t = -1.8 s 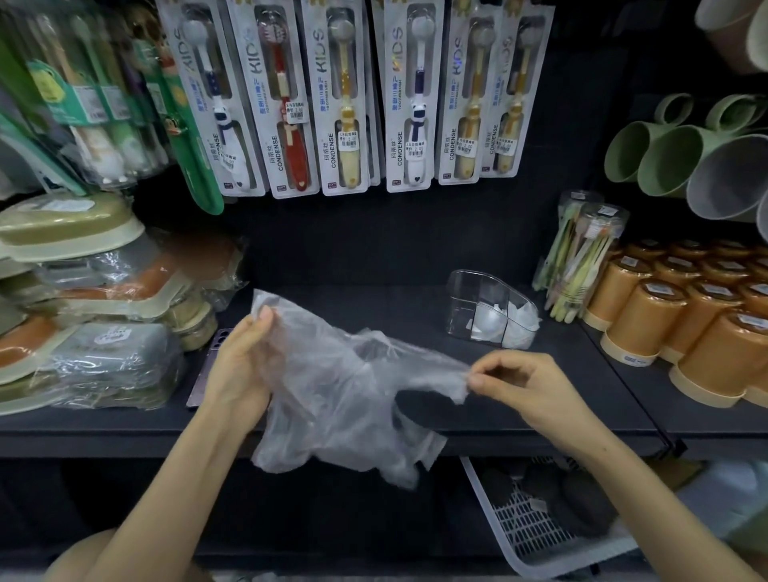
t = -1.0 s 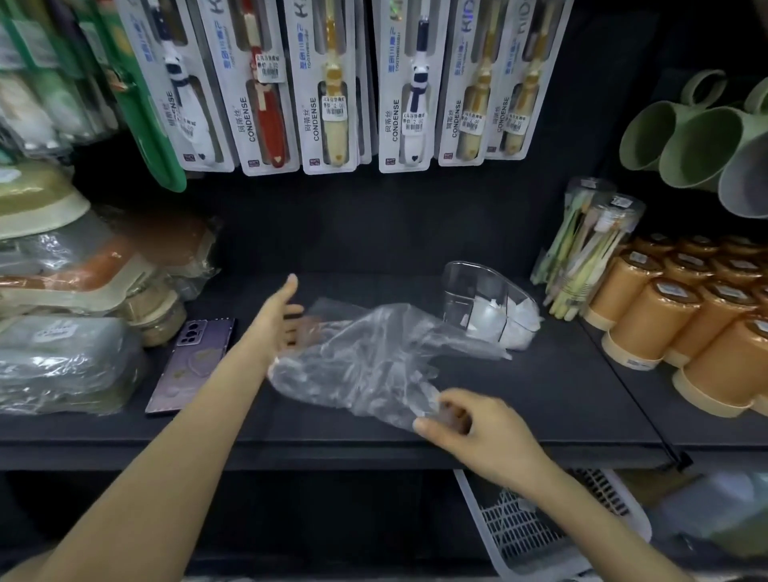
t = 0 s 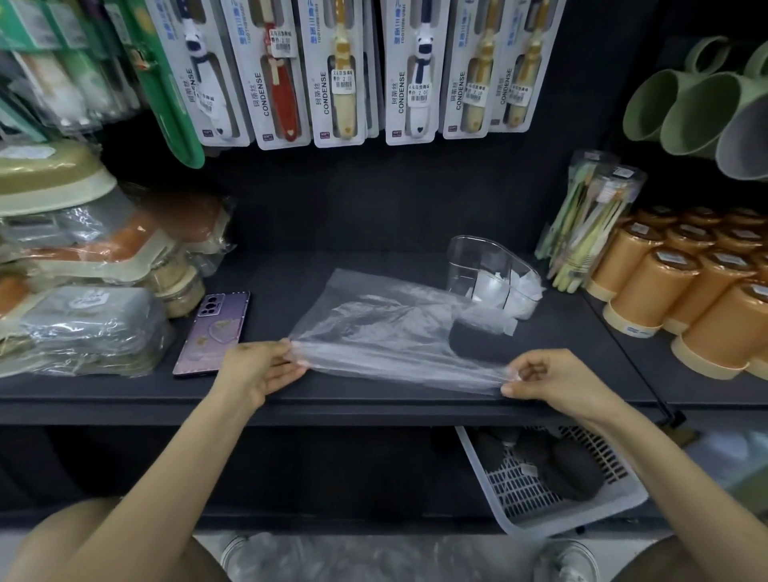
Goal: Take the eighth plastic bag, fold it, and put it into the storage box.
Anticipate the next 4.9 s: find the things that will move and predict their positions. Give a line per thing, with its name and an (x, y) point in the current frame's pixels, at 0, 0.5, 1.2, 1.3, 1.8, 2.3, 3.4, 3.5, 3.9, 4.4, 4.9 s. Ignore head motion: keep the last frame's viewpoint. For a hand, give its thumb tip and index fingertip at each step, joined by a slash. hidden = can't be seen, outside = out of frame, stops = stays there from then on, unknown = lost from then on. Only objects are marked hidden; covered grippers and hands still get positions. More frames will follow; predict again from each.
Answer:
translucent plastic bag: (394, 336) (398, 350) (398, 343) (394, 344) (392, 344) (384, 346) (385, 341) (393, 344) (395, 354) (386, 364) (381, 349)
left hand: (293, 345)/(295, 349) (307, 358)/(308, 362) (309, 350)/(312, 355) (302, 354)/(305, 355) (329, 360)/(321, 339) (345, 337)/(339, 331) (351, 361)/(344, 318) (353, 363)/(348, 319) (351, 372)/(347, 366) (289, 341)/(342, 367) (323, 333)/(314, 325)
right hand: (498, 397)/(504, 383) (485, 339)/(489, 316) (441, 379)/(445, 359) (460, 377)/(462, 351) (414, 358)/(411, 320) (408, 335)/(415, 301) (402, 358)/(407, 322) (437, 354)/(442, 322) (409, 423)/(408, 395) (414, 367)/(409, 372) (396, 330)/(406, 331)

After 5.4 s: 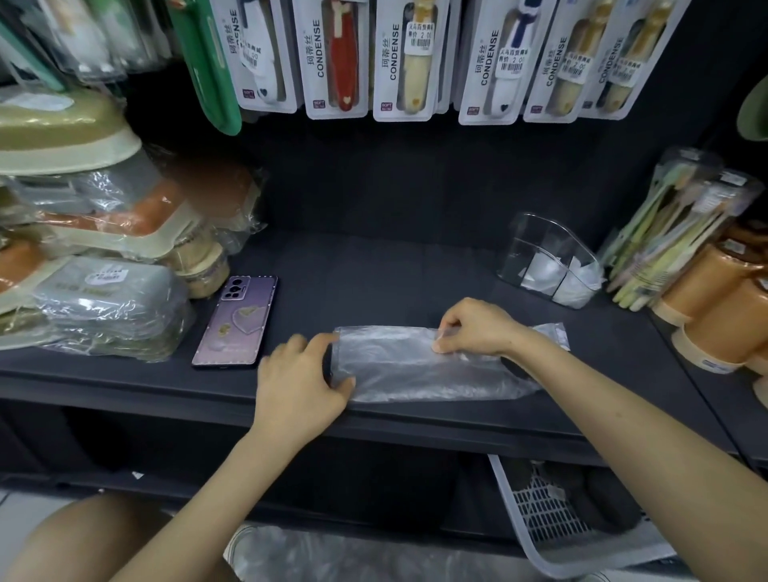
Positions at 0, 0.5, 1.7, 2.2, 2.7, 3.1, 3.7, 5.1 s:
translucent plastic bag: (422, 364) (424, 365) (440, 366) (418, 358) (440, 364) (443, 362) (439, 374) (463, 377)
left hand: (349, 376)/(335, 338) (395, 359)/(384, 320) (410, 371)/(384, 322) (412, 370)/(383, 324) (405, 364)/(375, 314) (412, 403)/(400, 386) (373, 342)/(364, 366) (437, 375)/(416, 327)
right hand: (431, 346)/(437, 344) (430, 346)/(436, 342) (478, 363)/(480, 323) (425, 378)/(420, 336) (483, 399)/(483, 399) (485, 386)/(487, 400) (480, 348)/(488, 375) (504, 340)/(507, 318)

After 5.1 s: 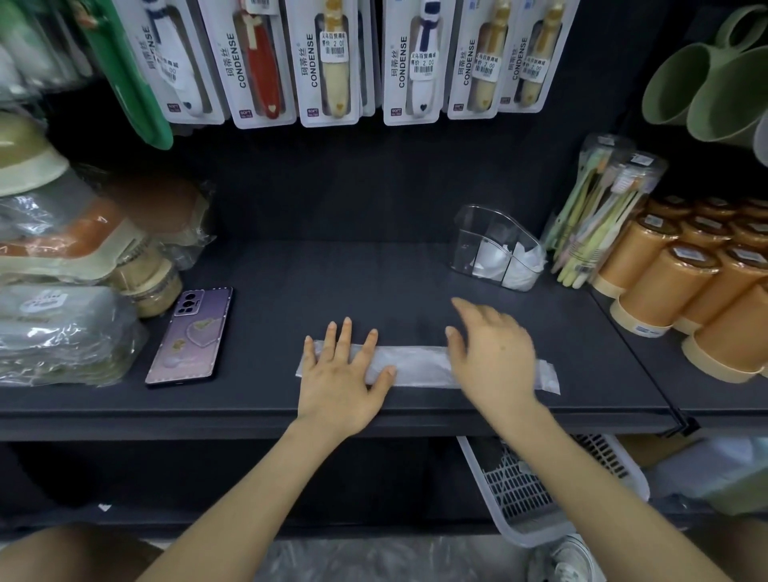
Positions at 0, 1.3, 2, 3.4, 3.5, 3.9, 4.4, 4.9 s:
translucent plastic bag: (420, 366) (424, 368) (394, 359) (376, 359) (375, 360) (377, 362) (377, 365) (381, 369)
left hand: (392, 366)/(374, 323) (394, 364)/(365, 312) (440, 378)/(430, 380) (348, 317)/(326, 304) (334, 309)/(316, 294) (369, 364)/(375, 331) (365, 363)/(371, 332) (368, 352)/(369, 321)
right hand: (453, 326)/(456, 305) (518, 381)/(523, 378) (467, 310)/(464, 331) (401, 365)/(413, 369) (400, 366)/(412, 370) (403, 360)/(408, 363) (391, 392)/(398, 368) (402, 411)/(398, 353)

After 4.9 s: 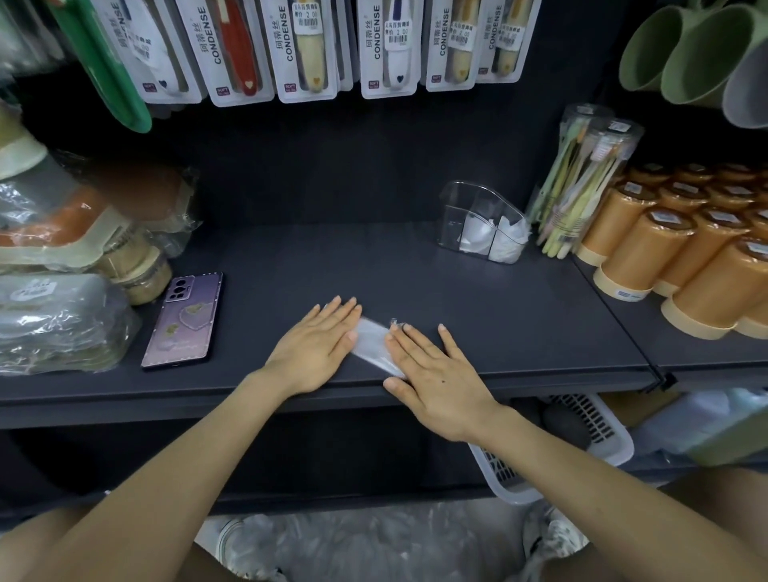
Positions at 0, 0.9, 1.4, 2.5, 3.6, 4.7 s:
translucent plastic bag: (372, 342) (382, 342) (385, 329) (400, 323) (398, 344) (515, 238)
left hand: (359, 327)/(360, 298) (351, 329)/(353, 298) (362, 313)/(365, 284) (396, 320)/(399, 314) (400, 323)/(394, 320) (452, 191)/(428, 196)
right hand: (393, 378)/(388, 326) (415, 350)/(436, 366) (422, 329)/(431, 323) (425, 285)/(420, 275) (424, 321)/(409, 282) (530, 235)/(532, 243)

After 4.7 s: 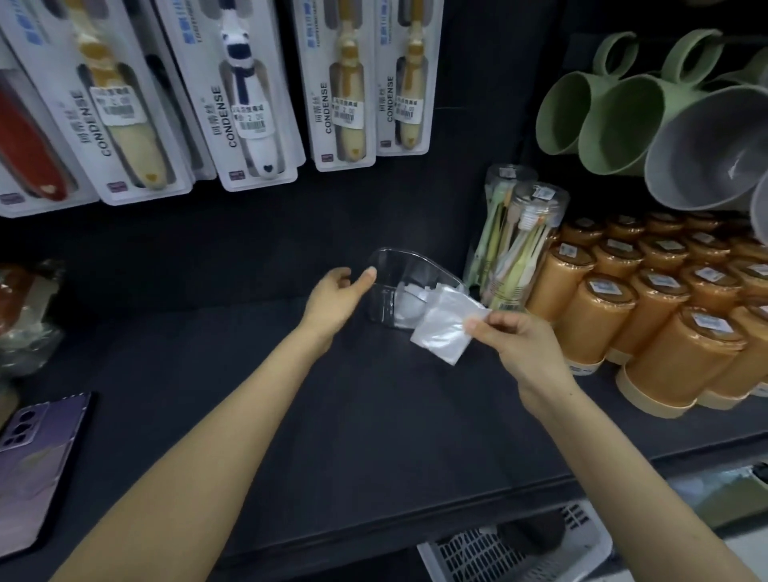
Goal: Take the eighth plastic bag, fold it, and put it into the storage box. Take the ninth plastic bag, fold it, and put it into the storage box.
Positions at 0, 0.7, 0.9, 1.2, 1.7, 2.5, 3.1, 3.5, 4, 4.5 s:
translucent plastic bag: (448, 324) (420, 329) (409, 348) (400, 361) (397, 366) (397, 362) (417, 334) stops
clear plastic storage box: (412, 292) (410, 328) (400, 342) (387, 354) (381, 364) (388, 359) (417, 325) stops
left hand: (375, 268)/(353, 269) (376, 335)/(362, 294) (368, 361)/(350, 314) (363, 383)/(343, 338) (360, 396)/(343, 349) (361, 381)/(343, 341) (385, 313)/(387, 314) (326, 423)/(317, 395) (240, 525)/(248, 477) (233, 552)/(249, 507)
right hand: (464, 319)/(467, 332) (434, 318)/(434, 321) (434, 347)/(433, 347) (427, 375)/(432, 362) (387, 398)/(405, 365) (381, 364)/(405, 339) (487, 463)/(497, 471) outside outside outside

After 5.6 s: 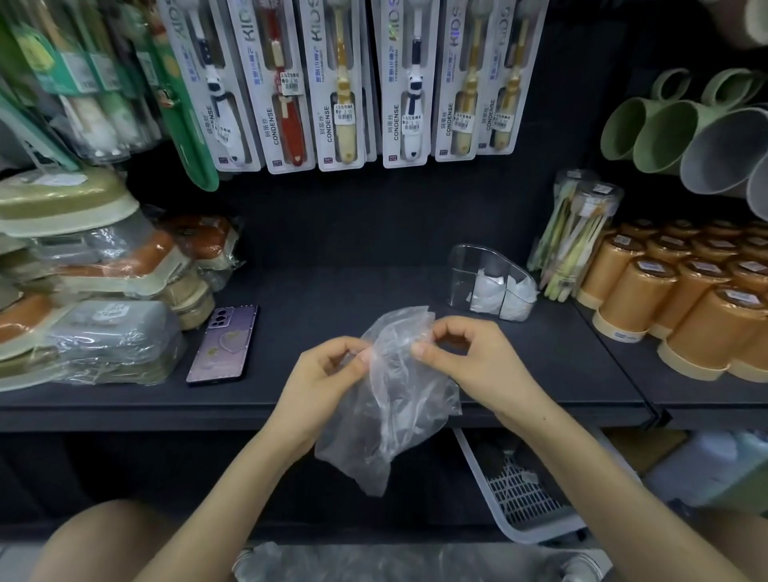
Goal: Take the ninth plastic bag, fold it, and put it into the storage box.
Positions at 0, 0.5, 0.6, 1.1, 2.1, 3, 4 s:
translucent plastic bag: (386, 398) (379, 411) (379, 405) (367, 410) (377, 374) (346, 351) (383, 342)
left hand: (376, 356)/(386, 357) (371, 321)/(378, 327) (358, 321)/(370, 325) (333, 330)/(352, 333) (353, 263)/(362, 267) (293, 260)/(292, 277) (309, 326)/(302, 369)
right hand: (409, 348)/(414, 348) (385, 377)/(392, 335) (412, 382)/(411, 313) (420, 339)/(414, 338) (447, 355)/(449, 328) (435, 300)/(440, 301) (456, 377)/(473, 369)

